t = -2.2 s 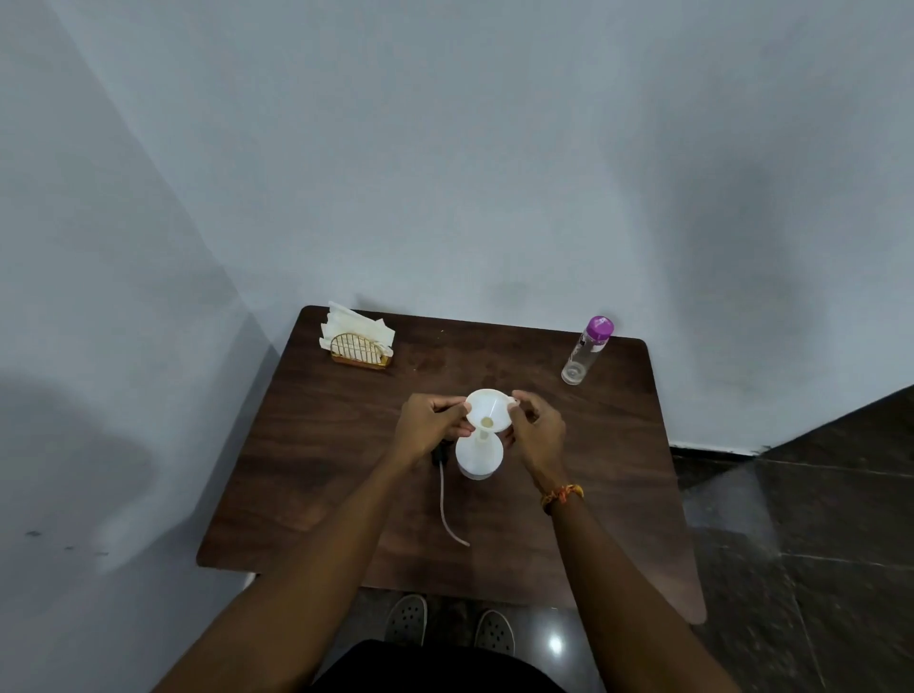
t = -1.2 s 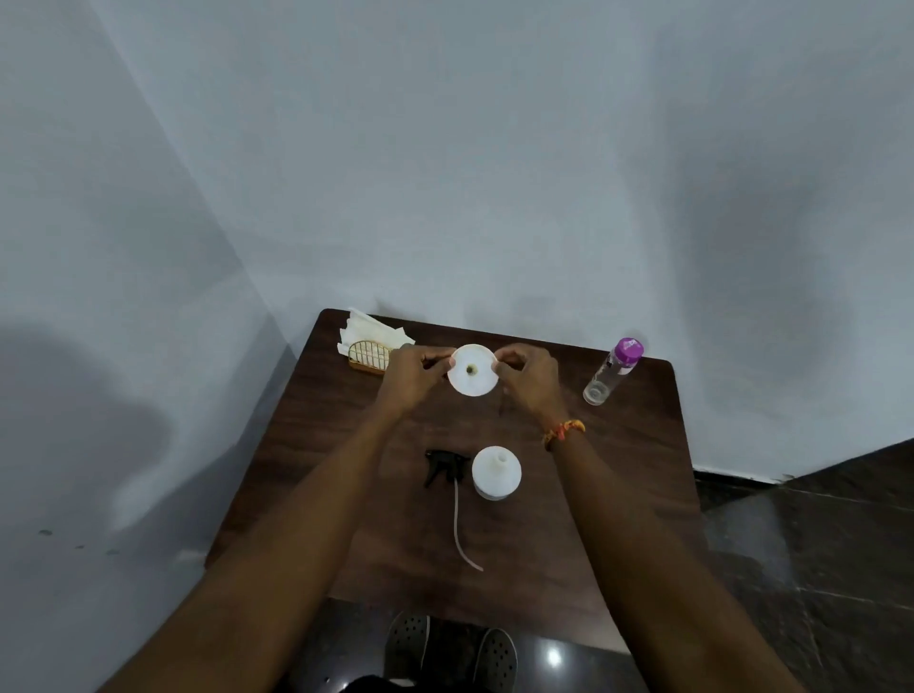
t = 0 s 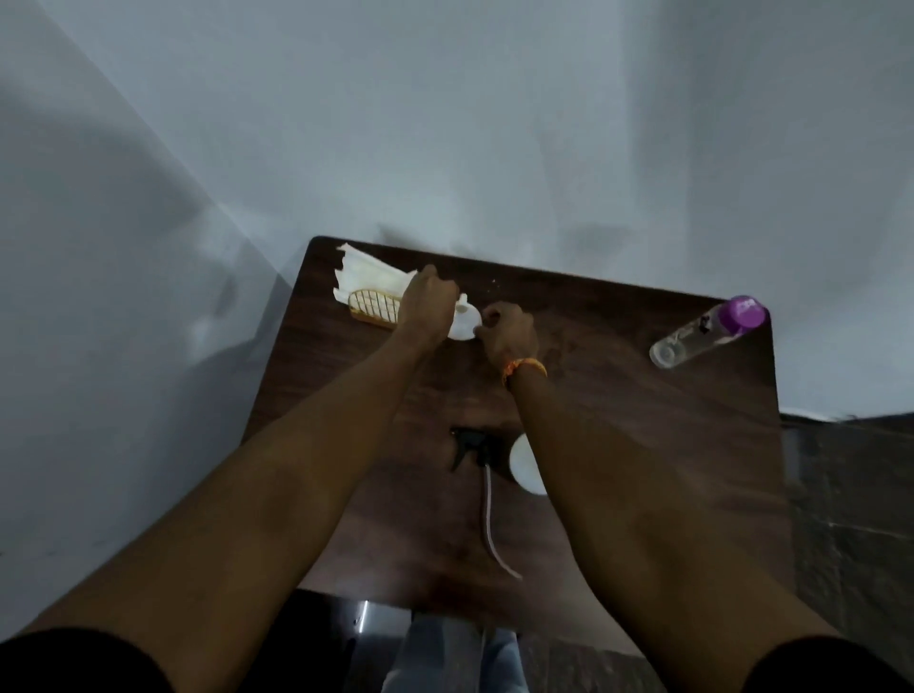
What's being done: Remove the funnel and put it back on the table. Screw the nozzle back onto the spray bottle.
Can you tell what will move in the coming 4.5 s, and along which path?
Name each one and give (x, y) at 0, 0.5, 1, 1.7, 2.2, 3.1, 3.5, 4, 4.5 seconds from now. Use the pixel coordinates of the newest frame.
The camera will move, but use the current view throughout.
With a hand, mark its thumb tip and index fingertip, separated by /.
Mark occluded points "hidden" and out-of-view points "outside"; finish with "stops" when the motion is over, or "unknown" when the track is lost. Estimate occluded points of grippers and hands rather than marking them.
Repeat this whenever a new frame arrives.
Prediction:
black spray nozzle with tube: (478, 446) (470, 446) (460, 447) (669, 415) (673, 435) (531, 441) (532, 434) (538, 430) (538, 424)

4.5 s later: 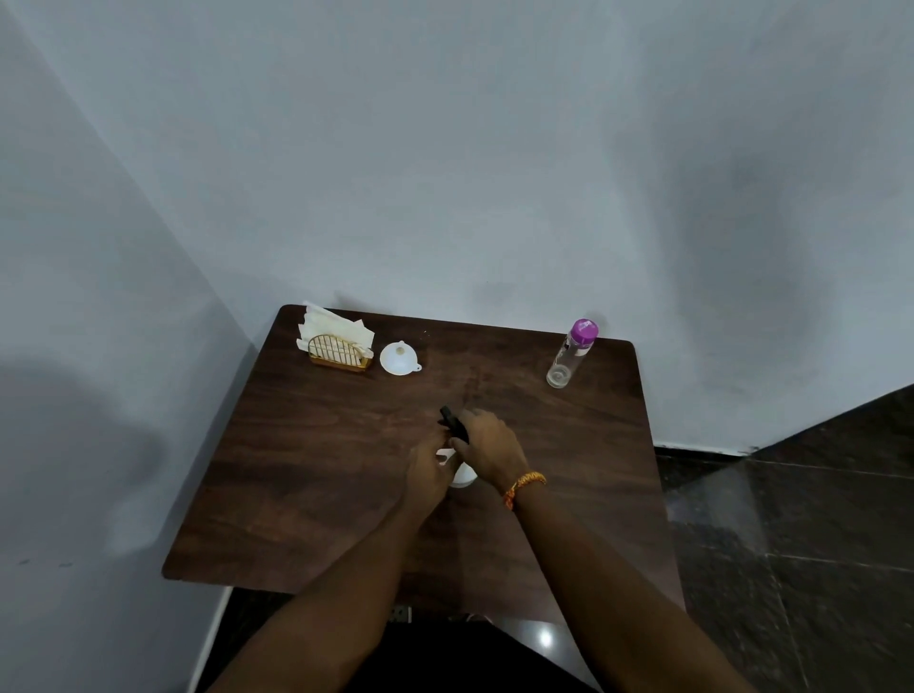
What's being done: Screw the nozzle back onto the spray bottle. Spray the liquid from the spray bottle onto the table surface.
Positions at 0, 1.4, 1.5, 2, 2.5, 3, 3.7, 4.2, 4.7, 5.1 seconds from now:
black spray nozzle with tube: (454, 424) (460, 427) (461, 426) (461, 425) (461, 424) (460, 423) (465, 439) (483, 415) (491, 417) (517, 474)
white spray bottle: (460, 470) (468, 468) (468, 467) (469, 466) (468, 466) (466, 465) (462, 472) (463, 488) (467, 493) (484, 549)
left hand: (461, 452)/(453, 446) (466, 454)/(457, 440) (469, 450)/(460, 434) (463, 453)/(454, 436) (470, 445)/(462, 434) (468, 439)/(452, 434) (465, 464)/(459, 453) (455, 458)/(462, 450) (457, 462)/(465, 469) (465, 527)/(467, 518)
right hand: (452, 439)/(460, 427) (460, 444)/(467, 437) (461, 442)/(467, 436) (460, 441)/(468, 437) (458, 438)/(465, 434) (456, 437)/(464, 431) (460, 465)/(466, 448) (470, 437)/(470, 437) (465, 440)/(475, 408) (495, 489)/(490, 473)

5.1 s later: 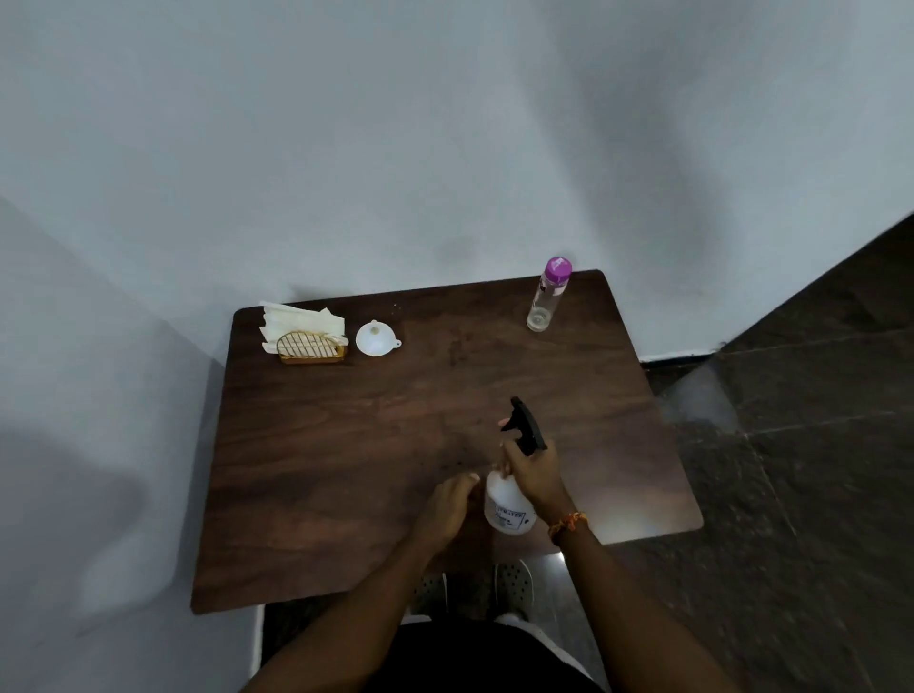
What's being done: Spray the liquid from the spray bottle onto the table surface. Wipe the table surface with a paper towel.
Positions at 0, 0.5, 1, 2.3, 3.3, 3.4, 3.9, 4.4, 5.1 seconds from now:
black spray nozzle with tube: (526, 426) (558, 500) (552, 505) (594, 586) (499, 383) (493, 353) (449, 282) stops
white spray bottle: (508, 503) (560, 591) (543, 584) (591, 692) (489, 431) (479, 398) (442, 329) (443, 331) (451, 328)
left hand: (487, 489)/(486, 479) (413, 459)/(402, 429) (413, 459)/(403, 428) (416, 461)/(405, 430) (411, 459)/(401, 430) (410, 459)/(402, 428) (412, 462)/(402, 429) stops
right hand: (508, 445)/(500, 432) (544, 505)/(547, 527) (538, 508)/(537, 508) (584, 600)/(590, 621) (490, 385)/(490, 367) (482, 357)/(487, 336) (441, 293)/(442, 276) (434, 314)/(454, 290) (446, 379)/(482, 352)

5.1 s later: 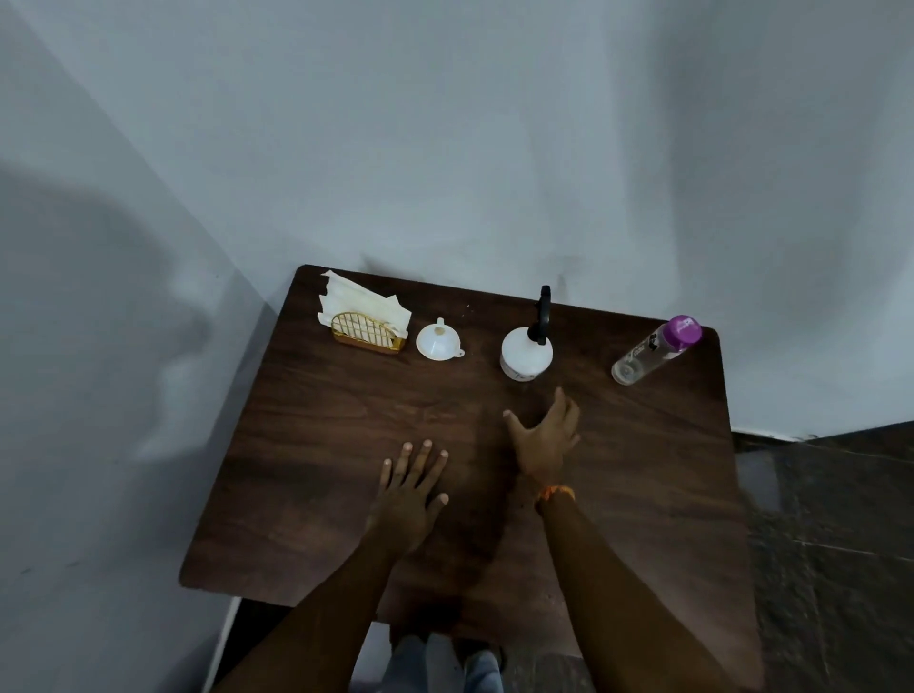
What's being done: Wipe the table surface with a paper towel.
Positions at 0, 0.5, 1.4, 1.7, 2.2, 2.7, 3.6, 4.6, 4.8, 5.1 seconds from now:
white paper towel: hidden hidden (379, 312) (451, 421) (536, 479) (518, 466) (500, 506) (554, 434) (507, 408) (524, 453)
left hand: (442, 499)/(439, 457) (393, 337)/(395, 339) (361, 304)/(366, 299) (426, 408)/(427, 379) (508, 462)/(506, 438) (509, 526)/(505, 480) (495, 576)/(488, 520) (541, 479)/(538, 437) (497, 453)/(493, 411) (509, 495)/(507, 455)
right hand: (505, 416)/(555, 395) (406, 332)/(411, 333) (401, 315)/(399, 312) (492, 416)/(484, 409) (573, 480)/(588, 471) (516, 509)/(522, 473) (499, 551)/(505, 510) (548, 462)/(559, 434) (504, 435)/(510, 408) (518, 485)/(528, 456)

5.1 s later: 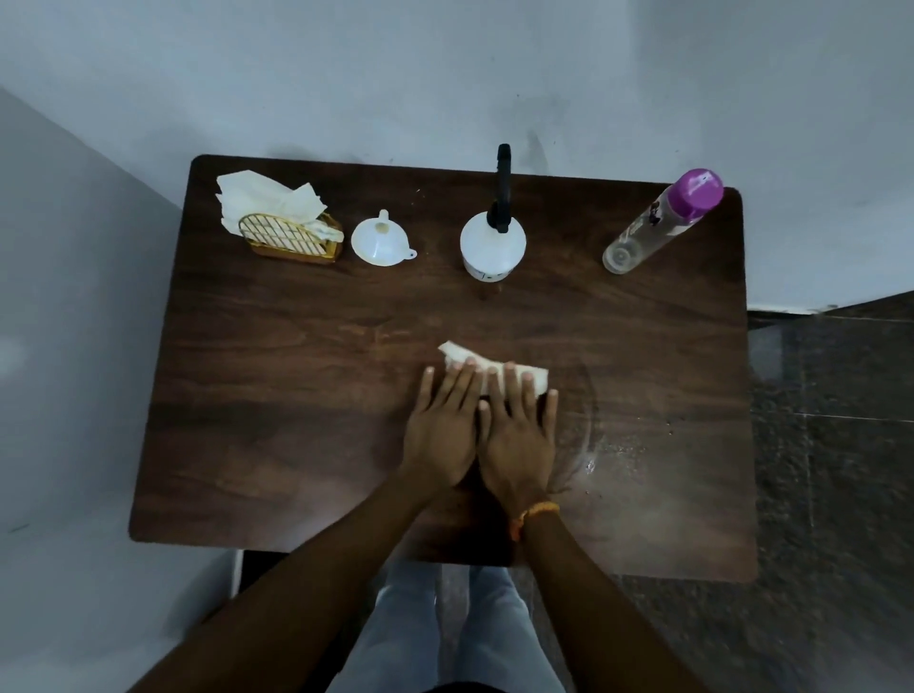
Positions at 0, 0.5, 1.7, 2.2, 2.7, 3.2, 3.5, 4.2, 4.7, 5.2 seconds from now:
white paper towel: (494, 369) (476, 377) (587, 341) (663, 303) (733, 322) (708, 438) (700, 373) (652, 387) (669, 421) (591, 475)
left hand: (479, 419)/(475, 372) (464, 431)/(459, 386) (571, 392)/(566, 344) (645, 342)/(638, 301) (728, 363)/(726, 324) (690, 479)/(686, 440) (684, 412)/(678, 371) (627, 433)/(624, 386) (651, 461)/(648, 415) (570, 525)/(566, 483)
right hand: (488, 407)/(499, 372) (473, 414)/(479, 378) (590, 375)/(593, 342) (658, 332)/(663, 302) (741, 352)/(741, 329) (702, 475)/(713, 442) (695, 404)/(707, 375) (638, 433)/(668, 392) (648, 462)/(683, 415) (575, 527)/(601, 479)

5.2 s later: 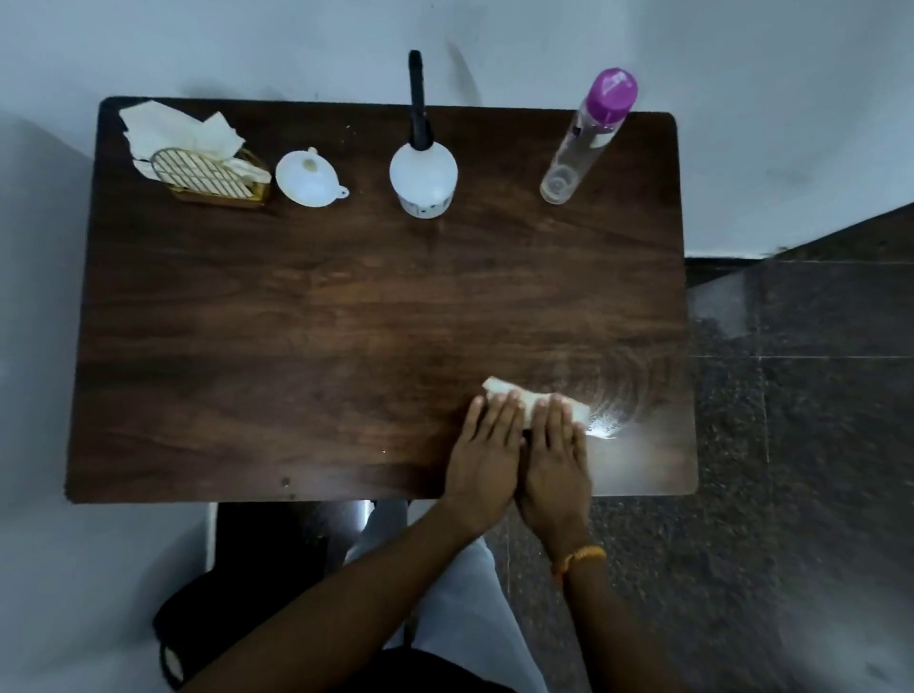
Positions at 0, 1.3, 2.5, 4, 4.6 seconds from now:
white paper towel: (536, 403) (435, 422) (486, 473) (625, 390) (693, 374)
left hand: (515, 450)/(512, 414) (412, 469)/(416, 429) (459, 546)/(466, 498) (607, 436)/(607, 396) (676, 420)/(680, 374)
right hand: (523, 455)/(546, 406) (426, 463)/(452, 425) (477, 522)/(494, 474) (613, 432)/(631, 392) (675, 410)/(693, 374)

